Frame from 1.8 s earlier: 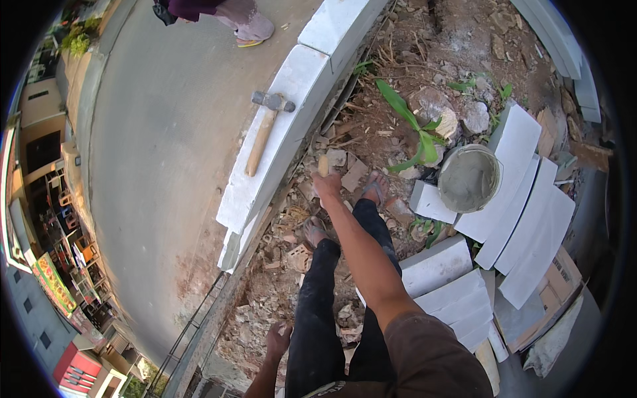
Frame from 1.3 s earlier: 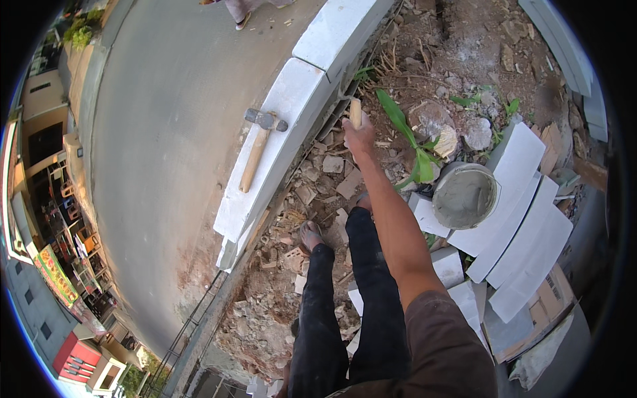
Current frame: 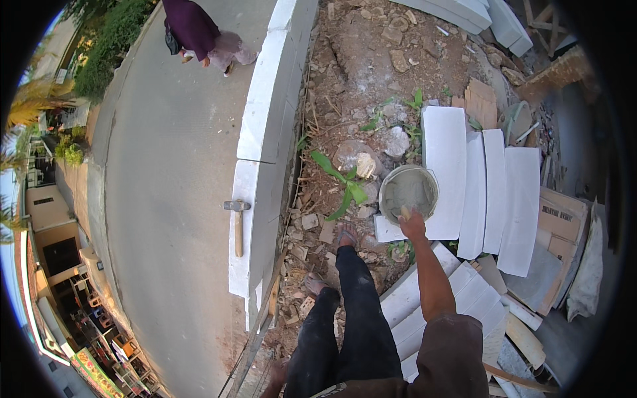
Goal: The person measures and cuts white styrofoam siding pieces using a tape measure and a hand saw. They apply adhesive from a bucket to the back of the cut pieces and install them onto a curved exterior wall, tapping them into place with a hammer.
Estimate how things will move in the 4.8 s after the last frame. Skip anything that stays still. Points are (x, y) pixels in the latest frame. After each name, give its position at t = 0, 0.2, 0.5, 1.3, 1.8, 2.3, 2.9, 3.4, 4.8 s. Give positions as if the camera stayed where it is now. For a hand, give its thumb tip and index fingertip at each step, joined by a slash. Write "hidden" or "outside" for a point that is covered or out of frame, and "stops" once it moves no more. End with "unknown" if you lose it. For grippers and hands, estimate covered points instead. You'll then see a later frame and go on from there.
left hand: (290, 361)/(291, 360) (287, 345)/(287, 345) (274, 333)/(279, 331) (273, 299)/(272, 295) (293, 288)/(295, 285) (293, 286)/(296, 290) (294, 251)/(296, 251) (317, 153)/(321, 163) (396, 1)/(397, 8)
right hand: (403, 219)/(412, 207) (401, 244)/(405, 234) (373, 312)/(376, 310) (406, 372)/(398, 370) (425, 336)/(418, 333) (429, 309)/(426, 306) (439, 262)/(435, 260) (487, 178)/(479, 177) (541, 58)/(537, 56)

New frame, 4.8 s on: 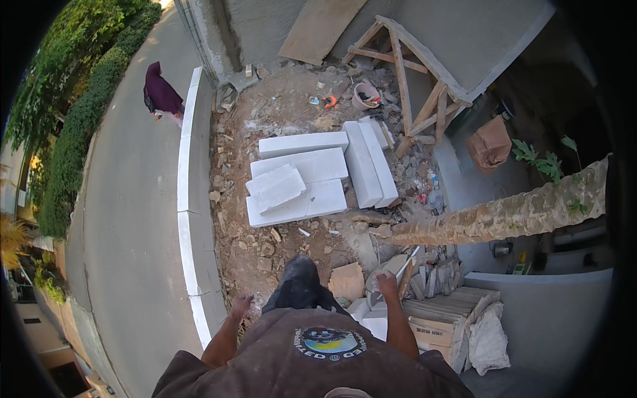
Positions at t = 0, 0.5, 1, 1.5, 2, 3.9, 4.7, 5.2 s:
hand saw with orange handle: (331, 99) (331, 99) (331, 99) (331, 99) (342, 96) (347, 308) (341, 346) (348, 359)
tape measure with green blade: hidden hidden hidden hidden hidden hidden (228, 257) (228, 285)
left hand: (251, 295)/(253, 297) (269, 252)/(271, 255) (279, 171)/(277, 175) (305, 130)/(306, 134) (336, 110)/(332, 114) (348, 296)/(357, 295) (350, 334)/(353, 326) (352, 349)/(354, 341)
right hand: (378, 274)/(375, 272) (391, 246)/(389, 244) (382, 203)/(379, 203) (378, 124)/(379, 126) (376, 110)/(379, 111) (284, 166)/(278, 170) (225, 261)/(237, 259) (226, 295)/(235, 291)

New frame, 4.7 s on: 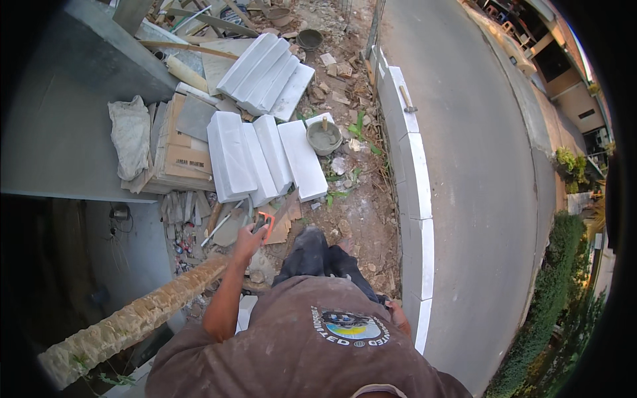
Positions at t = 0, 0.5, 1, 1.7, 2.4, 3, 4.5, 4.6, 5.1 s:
hand saw with orange handle: (277, 214) (271, 187) (271, 150) (290, 74) (309, 58) stops
tape measure with green blade: (383, 301) (389, 264) (397, 239) (405, 206) (406, 135) (403, 88) (406, 93) (401, 91) (390, 86)
left hand: (267, 225)/(265, 233) (265, 196)/(264, 205) (259, 151)/(262, 165) (280, 71)/(278, 78) (306, 49)/(304, 54) (294, 55)/(291, 57) (365, 65)/(362, 69) (361, 72)/(359, 76) (359, 80)/(356, 84)
right hand: (386, 300)/(375, 296) (393, 253)/(384, 255) (384, 240)/(377, 245) (410, 196)/(402, 202) (399, 152)/(393, 158) (402, 84)/(401, 91) (406, 89)/(405, 93) (401, 86)/(401, 91) (390, 80)/(389, 84)

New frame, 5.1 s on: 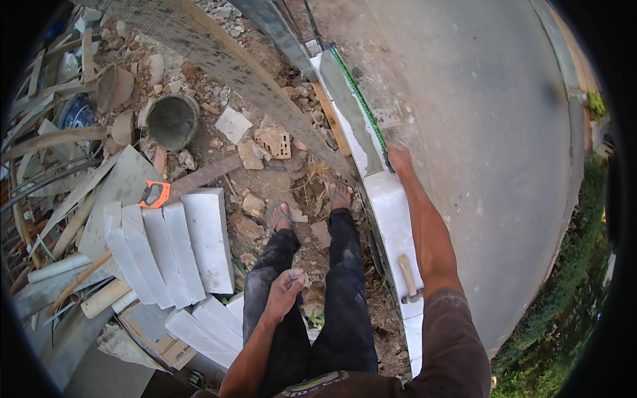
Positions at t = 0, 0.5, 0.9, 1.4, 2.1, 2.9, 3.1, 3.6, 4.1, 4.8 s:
tape measure with green blade: (388, 160) (407, 187) (401, 201) (401, 200) (401, 199) (402, 196) (425, 203) (466, 315) (365, 298) (219, 316)
left hand: (303, 278)/(302, 272) (300, 276)/(299, 269) (296, 274)/(294, 268) (294, 272)/(292, 268) (296, 274)/(294, 269) (299, 274)/(298, 269) (308, 271)/(308, 265) (315, 302)/(315, 285) (231, 308)/(242, 284) (192, 316)/(215, 305)
right hand: (387, 145)/(386, 147) (407, 179)/(404, 180) (402, 195)/(399, 196) (400, 194)/(399, 200) (400, 194)/(399, 198) (401, 192)/(398, 193) (427, 190)/(425, 199) (468, 296)/(458, 293) (368, 261)/(362, 262) (209, 316)/(197, 291)

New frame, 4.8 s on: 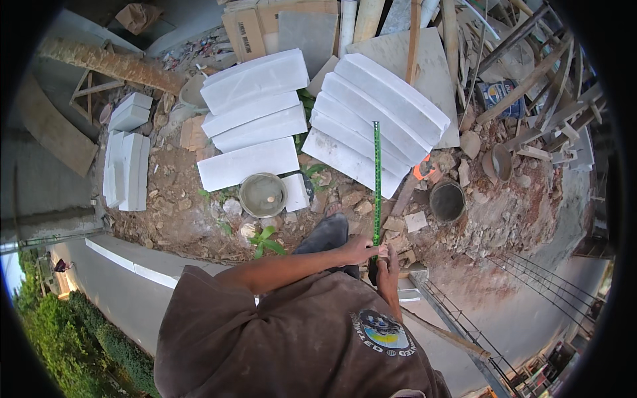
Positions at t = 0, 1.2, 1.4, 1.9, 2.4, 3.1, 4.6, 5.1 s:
tape measure with green blade: (375, 267) (385, 200) (376, 207) (329, 145) (337, 202) (356, 176) (285, 177) (271, 166)
long white block with chipped end: (395, 95) (395, 95) (395, 95) (395, 95) (388, 98) (374, 109) (349, 135) (336, 126)
left hand: (382, 248)/(375, 254) (376, 186)/(383, 189) (372, 188)/(381, 190) (325, 130)/(330, 129) (332, 187)/(337, 188) (346, 161)/(352, 156) (279, 166)/(287, 163) (268, 154)/(274, 153)
right hand: (378, 262)/(386, 245) (385, 199)/(389, 179) (389, 190)/(384, 184) (450, 143)/(452, 142) (436, 118)/(438, 124) (407, 129)/(409, 133) (388, 72)/(402, 77) (366, 61)/(378, 66)

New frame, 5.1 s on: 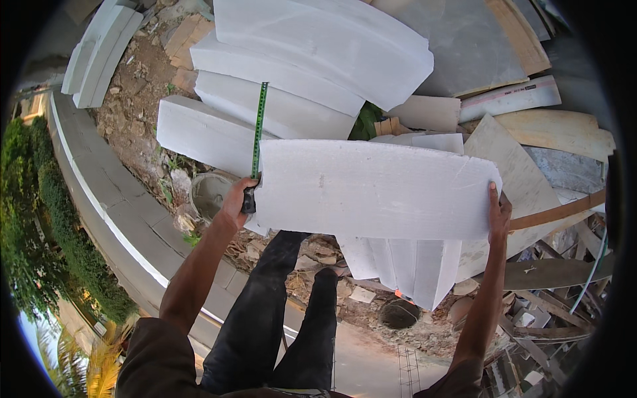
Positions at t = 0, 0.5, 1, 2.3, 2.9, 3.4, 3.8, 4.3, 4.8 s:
tape measure with green blade: (249, 200) (208, 190) (264, 269) (232, 144) (235, 141) (237, 141) (236, 143) (234, 143) (228, 144)
long white block with chipped end: (376, 189) (378, 145) stops
left hand: (254, 177)/(267, 177) (203, 171)/(216, 162) (282, 259)/(293, 264) (252, 141)/(252, 145) (258, 139)/(261, 143) (260, 139)/(258, 144) (259, 140)/(260, 144) (257, 140)/(258, 144) (254, 139)/(254, 145)
right hand: (492, 181)/(491, 186) (485, 153)/(497, 152) (397, 230)/(404, 203) (460, 170)/(460, 154) (461, 176)/(461, 161) (464, 178)/(464, 162) (462, 178)/(463, 164) (457, 178)/(462, 167) (453, 178)/(456, 168)

